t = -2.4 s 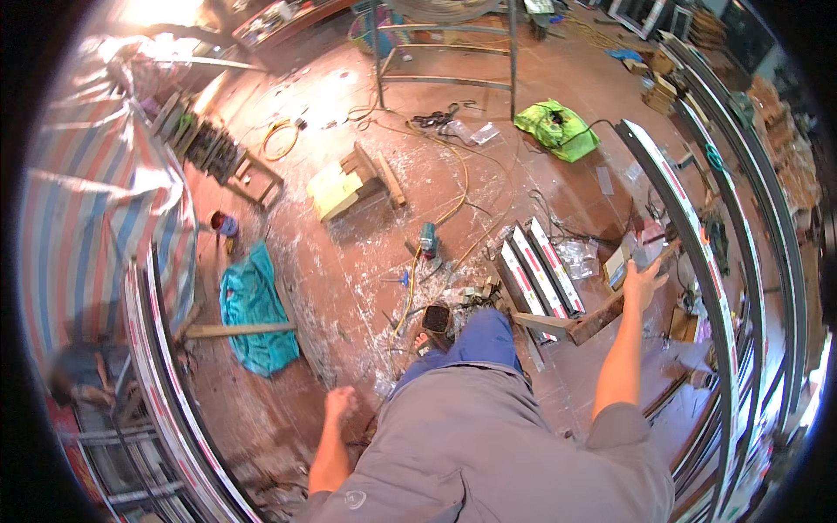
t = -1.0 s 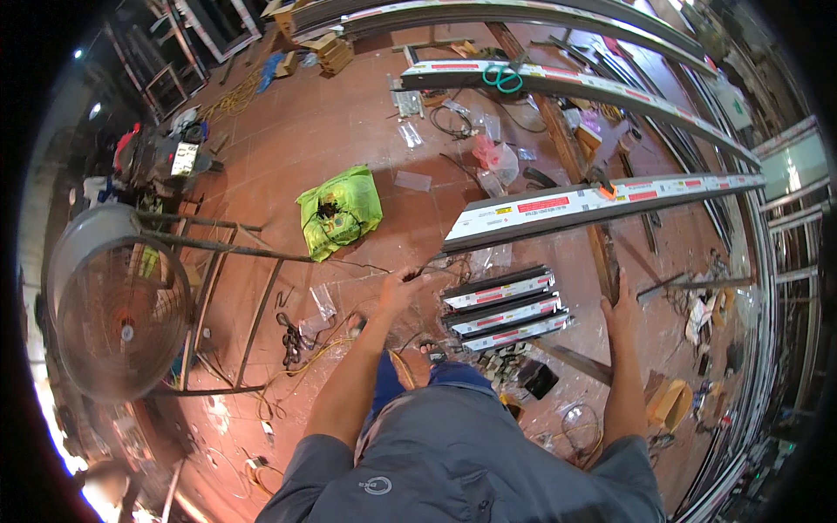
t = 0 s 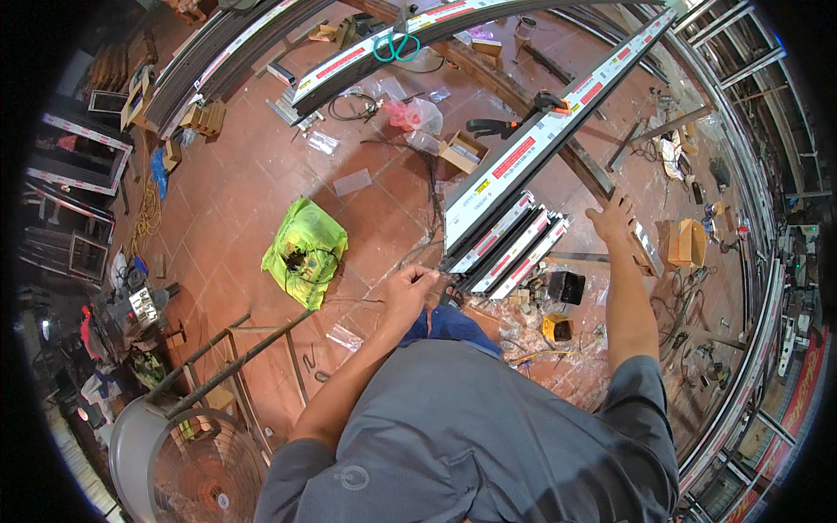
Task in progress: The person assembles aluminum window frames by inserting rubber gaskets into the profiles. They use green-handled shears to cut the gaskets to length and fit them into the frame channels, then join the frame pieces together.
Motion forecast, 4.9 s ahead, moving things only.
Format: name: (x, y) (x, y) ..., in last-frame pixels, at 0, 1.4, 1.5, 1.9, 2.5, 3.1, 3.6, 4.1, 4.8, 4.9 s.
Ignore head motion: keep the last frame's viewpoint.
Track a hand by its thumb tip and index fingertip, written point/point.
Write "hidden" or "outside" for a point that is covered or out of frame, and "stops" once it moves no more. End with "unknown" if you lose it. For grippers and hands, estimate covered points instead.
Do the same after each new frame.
black rubber gasket strip: (392, 295) (431, 263) (438, 263) (440, 263) (441, 273) (430, 269) stops
left hand: (436, 273)/(436, 279) (422, 262)/(420, 265) (422, 261)/(422, 263) (419, 261)/(420, 263) (416, 258)/(418, 265) (399, 263)/(398, 265) (408, 266)/(407, 268) stops
right hand: (589, 213)/(621, 188) (545, 185)/(559, 176) (516, 180)/(523, 178) (509, 172)/(514, 177) (514, 165)/(515, 171) (518, 167)/(505, 178) (537, 151)/(542, 156) (567, 118)/(563, 122) (573, 112)/(569, 122) (573, 112)/(569, 120)

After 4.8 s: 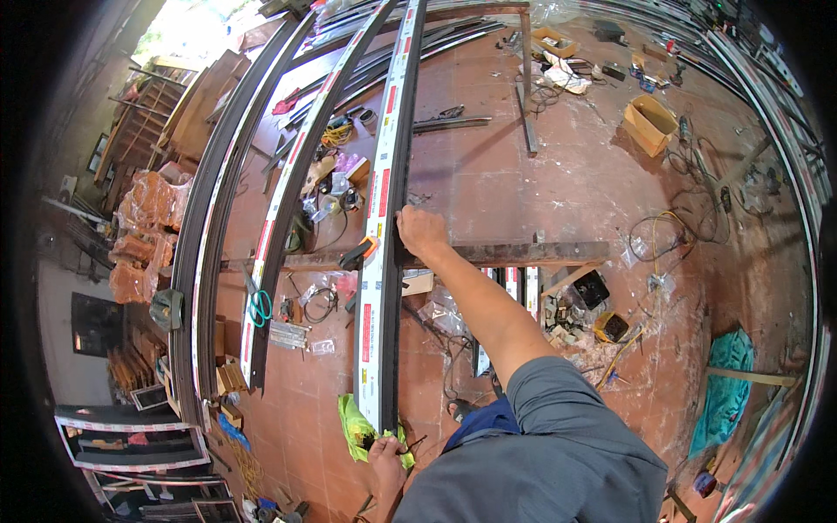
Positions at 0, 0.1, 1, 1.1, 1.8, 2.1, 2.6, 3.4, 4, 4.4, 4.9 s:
green-handled shears: (258, 302) (258, 302) (258, 302) (257, 301) (270, 308) (356, 413) (459, 522) (431, 472) (419, 468) (473, 472) (439, 392)
black and orange bar clamp: (357, 255) (357, 255) (357, 255) (357, 255) (357, 255) (357, 255) (357, 255) (357, 255) (357, 255) (357, 255) (366, 278)
black rubber gasket strip: (390, 442) (386, 441) (395, 457) (392, 457) (396, 455) (396, 450) (387, 437) (384, 451) (385, 450) (375, 430) (347, 350)
left hand: (394, 439)/(395, 441) (395, 438)/(396, 442) (415, 430)/(415, 425) (421, 431)/(416, 423) (429, 435)/(429, 419) (424, 425)/(426, 420) (414, 427)/(417, 427) (413, 431)/(414, 432) (412, 431)/(415, 430) (373, 416)/(379, 418) (353, 305)/(355, 309)
right hand: (400, 214)/(411, 220) (401, 213)/(410, 218) (278, 338)/(263, 316) (280, 325)/(263, 311) (270, 300)/(277, 300) (393, 444)/(395, 429) outside/(486, 510) (428, 473)/(449, 469) (420, 474)/(440, 467) (470, 465)/(480, 460) (427, 383)/(447, 370)

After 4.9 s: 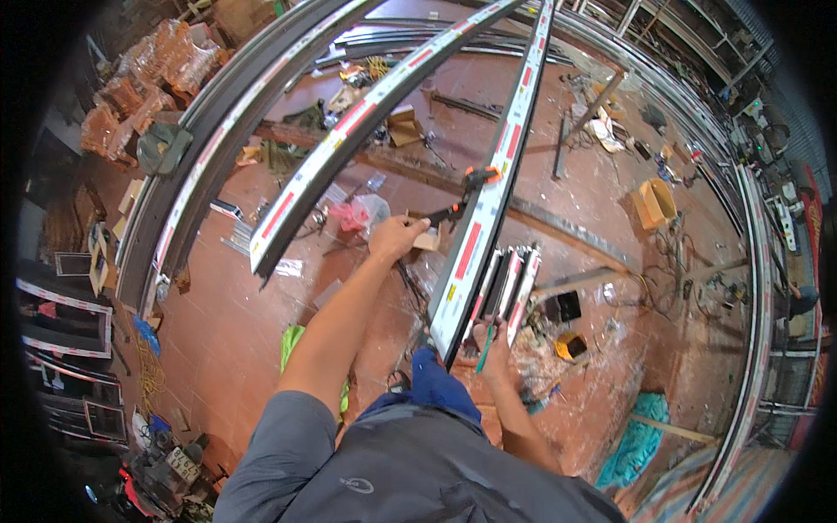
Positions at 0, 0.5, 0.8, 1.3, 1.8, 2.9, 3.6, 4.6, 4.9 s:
green-handled shears: (489, 335) (467, 323) (470, 323) (490, 250) (493, 136) (414, 96) (390, 108) (491, 407) (461, 340)
black and orange bar clamp: (455, 203) (460, 204) (462, 205) (381, 227) (362, 237) (287, 230) (204, 328) (265, 193) (265, 193)
long aluminum profile with white label film: (501, 175) (503, 167) (505, 163) (498, 161) (476, 135) (373, 118) (335, 71) stops
black rubber gasket strip: (390, 268) (393, 258) (396, 274) hidden hidden hidden (243, 394) (322, 355) (291, 408)
left hand: (428, 223)/(414, 229) (449, 213)/(426, 233) (449, 216)/(441, 233) (403, 257)/(401, 278) (392, 290)/(381, 297) (304, 254)/(305, 266) (215, 366)/(210, 367) (252, 347)/(253, 363) (294, 395)/(292, 396)
right hand: (476, 324)/(486, 320) (445, 318)/(461, 315) (448, 316)/(468, 314) (470, 243)/(495, 235) (481, 142)/(504, 153) (400, 98)/(418, 94) (372, 106)/(391, 104) (476, 409)/(491, 412) (460, 334)/(475, 337)

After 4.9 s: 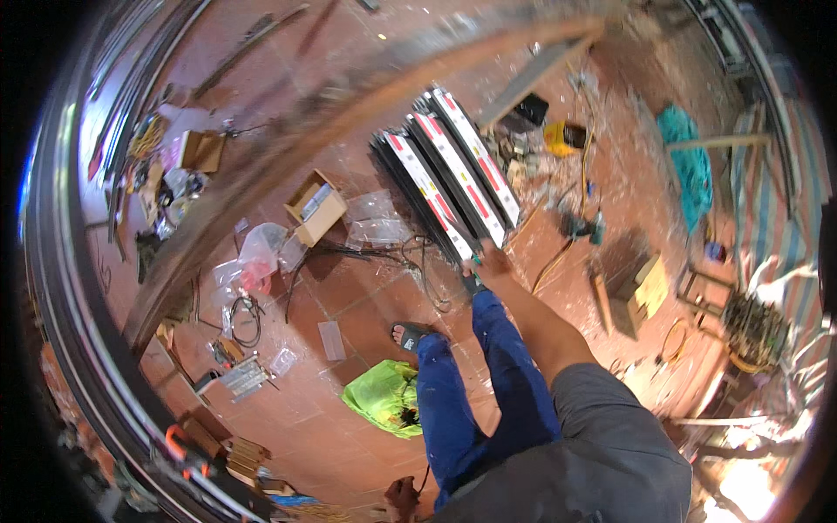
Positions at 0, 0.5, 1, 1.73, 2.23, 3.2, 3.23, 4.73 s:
green-handled shears: (471, 272) (441, 216) (498, 265) (174, 466) (110, 469) (99, 429) (99, 431) (201, 417)
black and orange bar clamp: (196, 473) (196, 473) (196, 473) (196, 473) (196, 473) (116, 444) stops
short mitered aluminum profile: (425, 196) (421, 183) (430, 227) outside outside outside outside (157, 476)
black rubber gasket strip: (421, 484) hidden hidden outside outside outside outside (357, 482)
left hand: (410, 475)/(410, 472) (405, 464)/(406, 465) (409, 451)/(415, 454) outside/(292, 519) outside outside outside (340, 479)/(341, 463)
right hand: (463, 262)/(479, 243) (434, 227)/(448, 211) (502, 287)/(510, 253) (247, 473)/(183, 492) (137, 495)/(100, 457) (102, 444)/(86, 409) (102, 445)/(86, 410) (193, 453)/(214, 394)

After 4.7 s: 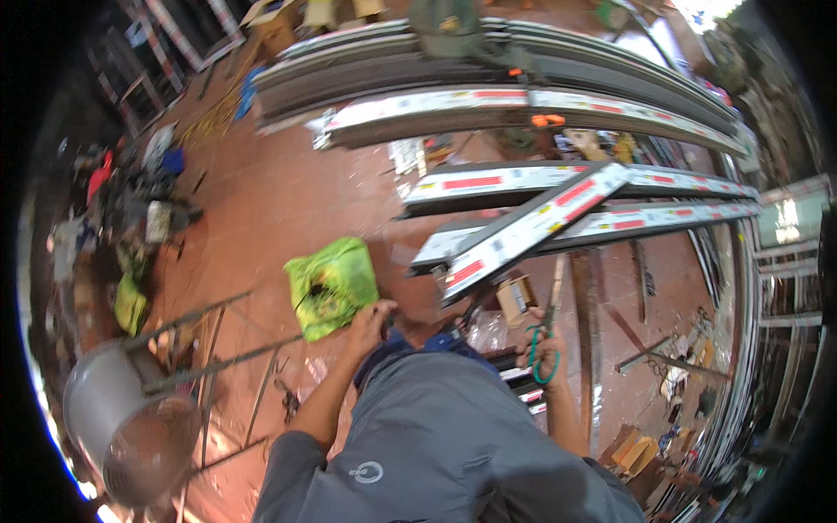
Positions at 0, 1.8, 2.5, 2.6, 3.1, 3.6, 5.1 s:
green-handled shears: (547, 333) (579, 235) (436, 224) (424, 229) (407, 280) (382, 311) (385, 322)
black rubber gasket strip: (373, 314) (71, 248) (332, 263) (328, 261) (326, 240) (329, 261) (313, 266)
left hand: (384, 305)/(393, 308) (72, 116)/(67, 110) (316, 273)/(326, 278) (317, 274)/(328, 283) (308, 250)/(321, 255) (318, 257)/(325, 268) (326, 272)/(331, 271)
right hand: (546, 332)/(532, 313) (552, 199)/(584, 157) (377, 233)/(400, 207) (368, 241)/(389, 214) (368, 294)/(378, 265) (351, 324)/(362, 307) (342, 345)/(370, 315)

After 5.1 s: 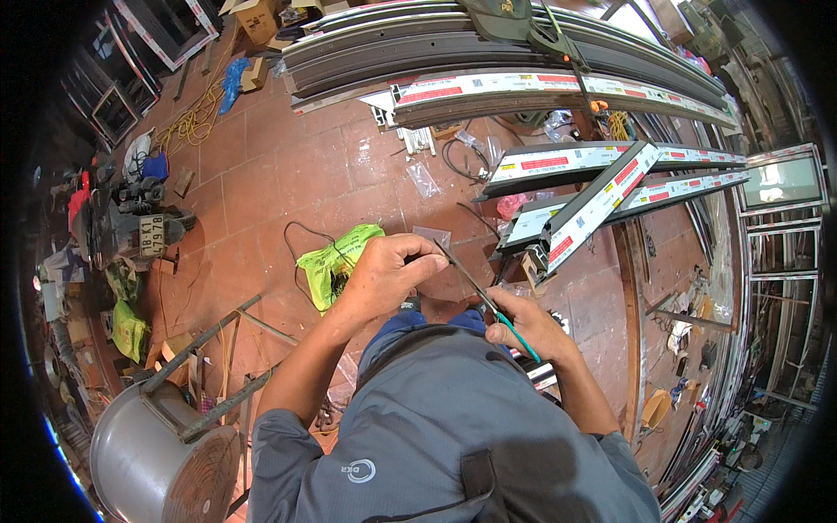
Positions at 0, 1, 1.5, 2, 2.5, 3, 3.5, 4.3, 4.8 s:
green-handled shears: (492, 306) (520, 315) (663, 208) (660, 183) (673, 182) stops
black rubber gasket strip: (418, 258) (429, 263) (439, 253) (458, 289) (493, 268) (458, 289) (543, 326) (403, 275) (391, 285)
left hand: (440, 263)/(439, 261) (434, 267)/(433, 266) (434, 251)/(437, 258) (470, 288)/(465, 284) (500, 267)/(491, 269) (481, 322)/(445, 216) (358, 312)/(357, 307) (404, 278)/(399, 285) (398, 296)/(393, 303)
right hand: (481, 338)/(478, 301) (506, 326)/(508, 307) (655, 198)/(658, 210) (662, 178)/(666, 179) (651, 188)/(650, 177) (554, 228)/(514, 229) unknown

